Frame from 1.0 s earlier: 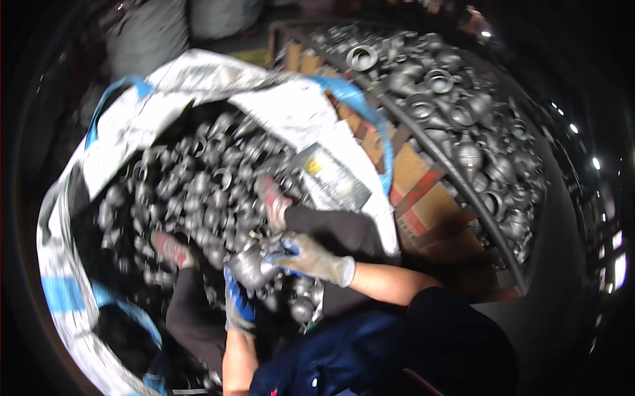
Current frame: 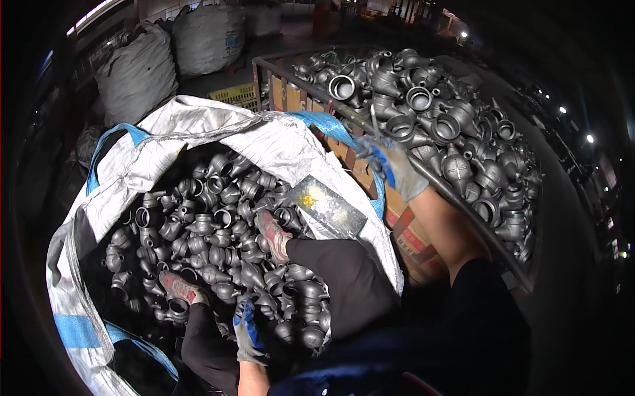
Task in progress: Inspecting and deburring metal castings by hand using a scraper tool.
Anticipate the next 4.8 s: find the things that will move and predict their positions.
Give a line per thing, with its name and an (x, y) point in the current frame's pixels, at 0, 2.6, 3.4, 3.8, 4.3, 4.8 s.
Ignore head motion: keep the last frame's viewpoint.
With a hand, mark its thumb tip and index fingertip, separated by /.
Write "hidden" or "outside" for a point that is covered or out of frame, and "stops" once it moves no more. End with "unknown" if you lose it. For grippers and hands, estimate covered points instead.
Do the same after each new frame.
thin metal scraper tool: (374, 121) (267, 233) (279, 251) (283, 250) (284, 255) (295, 249)
left hand: (246, 302)/(256, 296) (244, 293)/(249, 285) (236, 312)/(248, 311) (231, 312)/(249, 315) (229, 313)/(242, 308) (236, 318)/(248, 311)
right hand: (368, 140)/(363, 140) (276, 259)/(267, 253) (279, 271)/(280, 273) (285, 274)/(282, 274) (293, 269)/(283, 273) (300, 263)/(299, 271)

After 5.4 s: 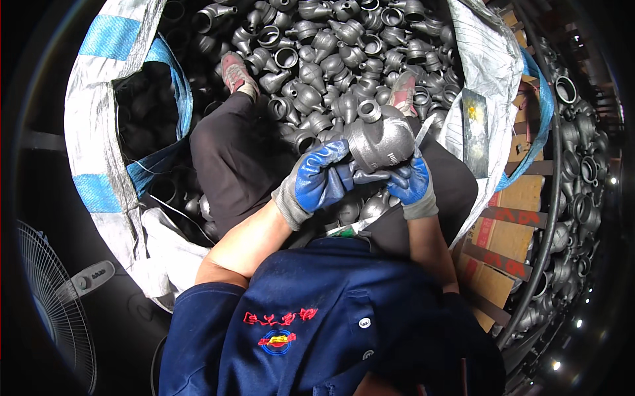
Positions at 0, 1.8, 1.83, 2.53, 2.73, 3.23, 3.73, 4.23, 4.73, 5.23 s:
gray metal casting: (379, 139) (347, 123) (347, 123) (348, 124) (346, 126) (349, 126) (349, 130) (352, 149) (357, 149) (362, 149)
thin metal scraper tool: (424, 132) (367, 149) (367, 149) (371, 145) (365, 150) (369, 149) (366, 159) (406, 142) (399, 124) (410, 116)
left hand: (342, 142)/(363, 133) (345, 160)/(349, 150) (345, 159)/(348, 152) (344, 168)/(351, 156) (338, 167)/(344, 150) (341, 167)/(342, 151) (340, 150)/(350, 136) (346, 151)/(357, 144) (364, 168)/(366, 157) (359, 173)/(363, 162)
right hand: (413, 148)/(397, 141) (390, 185)/(387, 165) (389, 186)/(386, 166) (394, 178)/(389, 156) (389, 183)/(383, 161) (396, 180)/(388, 158) (398, 190)/(385, 167) (391, 176)/(395, 146) (377, 155)/(387, 122) (384, 148)/(394, 118)

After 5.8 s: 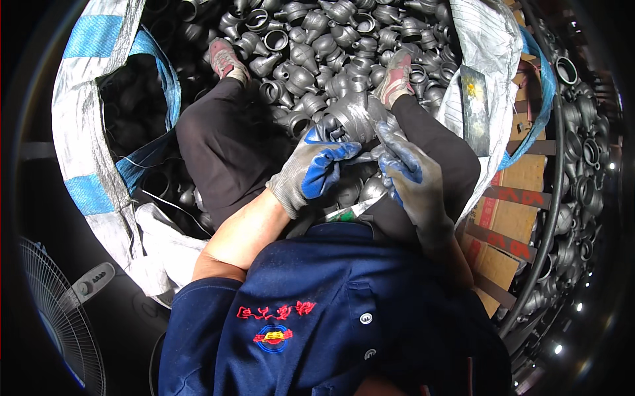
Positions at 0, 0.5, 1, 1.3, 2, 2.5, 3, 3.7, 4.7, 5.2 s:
gray metal casting: (355, 117) (352, 115) (354, 117) (360, 117) (367, 124) (359, 118) (357, 115) (361, 118) (356, 116) (360, 120)
thin metal scraper tool: (373, 123) (363, 131) (364, 143) (378, 146) (371, 162) (376, 144) (364, 142) (372, 146) (373, 142) (376, 151)
left hand: (355, 159)/(366, 128) (356, 150)/(361, 125) (346, 161)/(359, 143) (341, 163)/(357, 153) (342, 168)/(360, 167) (348, 164)/(365, 131) (352, 145)/(362, 118) (351, 157)/(363, 125) (351, 150)/(356, 130) (353, 160)/(360, 125)
right hand: (386, 169)/(387, 139) (377, 166)/(375, 141) (382, 180)/(376, 159) (406, 178)/(389, 159) (402, 179)/(382, 169) (392, 172)/(392, 149) (383, 175)/(381, 154) (393, 177)/(392, 153) (387, 173)/(388, 149) (391, 177)/(386, 150)

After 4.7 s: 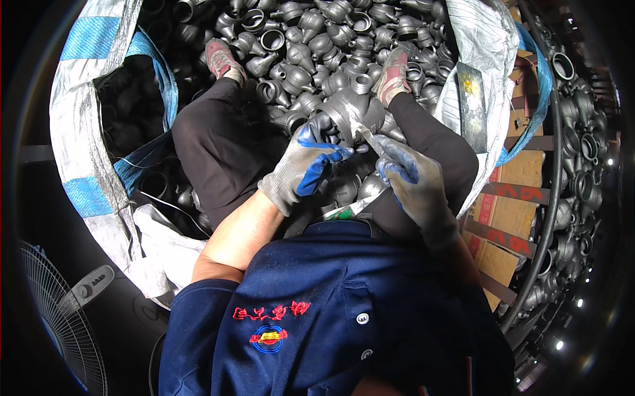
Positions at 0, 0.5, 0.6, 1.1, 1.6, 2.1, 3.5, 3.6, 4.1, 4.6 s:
gray metal casting: (352, 113) (357, 117) (355, 115) (352, 118) (352, 117) (353, 118) (362, 118) (359, 124) stops
thin metal scraper tool: (370, 139) (373, 148) (372, 134) (369, 142) (370, 134) (360, 146) (349, 124) (354, 115) (347, 133) (368, 130)
left hand: (348, 147)/(353, 127) (350, 157)/(356, 121) (350, 154)/(358, 122) (343, 142)/(351, 122) (352, 155)/(359, 126) (343, 155)/(358, 123) (354, 155)/(359, 123) (354, 161)/(363, 128) (347, 152)/(354, 122) (341, 158)/(358, 132)
right hand: (384, 170)/(385, 145) (389, 174)/(383, 147) (391, 176)/(386, 147) (400, 165)/(389, 142) (393, 160)/(387, 133) (392, 173)/(379, 148) (360, 172)/(358, 135) (362, 161)/(361, 120) (352, 185)/(351, 140) (377, 167)/(368, 151)

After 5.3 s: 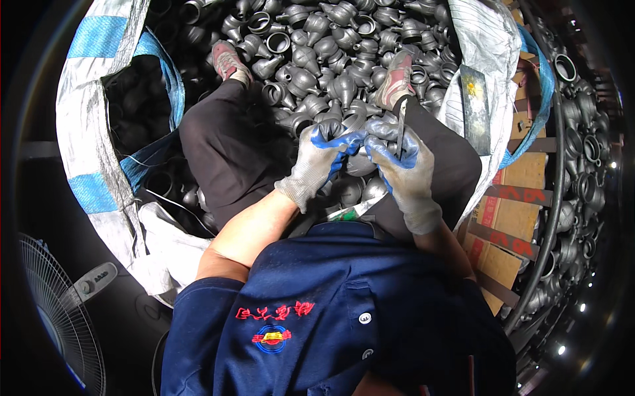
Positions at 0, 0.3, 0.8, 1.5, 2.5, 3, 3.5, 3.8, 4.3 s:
gray metal casting: (359, 141) (376, 132) (379, 146) (383, 139) (385, 131) (387, 138) (375, 127) (371, 134) (369, 135)
thin metal scraper tool: (401, 127) (435, 117) (422, 119) (423, 118) (431, 120) (442, 127) (433, 121) stops
left hand: (354, 139)/(350, 138) (364, 143)/(368, 126) (381, 164)/(376, 116) (380, 162)/(381, 124) (357, 155)/(383, 125) (368, 165)/(379, 133) (360, 148)/(362, 115) (366, 131)/(356, 108) (341, 145)/(345, 121)
right hand: (373, 147)/(379, 131) (399, 128)/(403, 113) (394, 136)/(393, 125) (395, 133)/(395, 122) (399, 132)/(400, 123) (413, 133)/(411, 123) (407, 126)/(406, 119) (397, 135)/(399, 125) (409, 123)/(400, 113)

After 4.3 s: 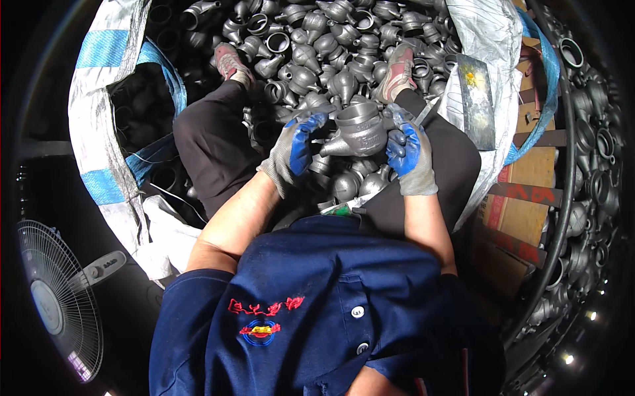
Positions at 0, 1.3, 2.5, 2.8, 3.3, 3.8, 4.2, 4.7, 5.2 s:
gray metal casting: (359, 132) (355, 129) (367, 137) (381, 124) (372, 139) (361, 131) (354, 128) (350, 124) (349, 121)
thin metal scraper tool: (424, 114) (411, 110) hidden hidden (418, 88) (400, 87) (371, 131) (362, 139) (361, 135)
left hand: (329, 142)/(335, 118) (315, 112)/(326, 113) (327, 116)/(353, 117) (345, 106)/(353, 108) (364, 164)/(368, 107) (368, 154)/(363, 102) (362, 147)/(350, 98) (364, 149)/(343, 97) (362, 148)/(332, 95)
right hand: (402, 118)/(393, 108) (393, 119)/(388, 119) (394, 125)/(392, 116) (426, 110)/(416, 102) (407, 118)/(396, 107) (411, 134)/(412, 99) (398, 163)/(394, 143) (395, 168)/(387, 149) (389, 164)/(383, 145)

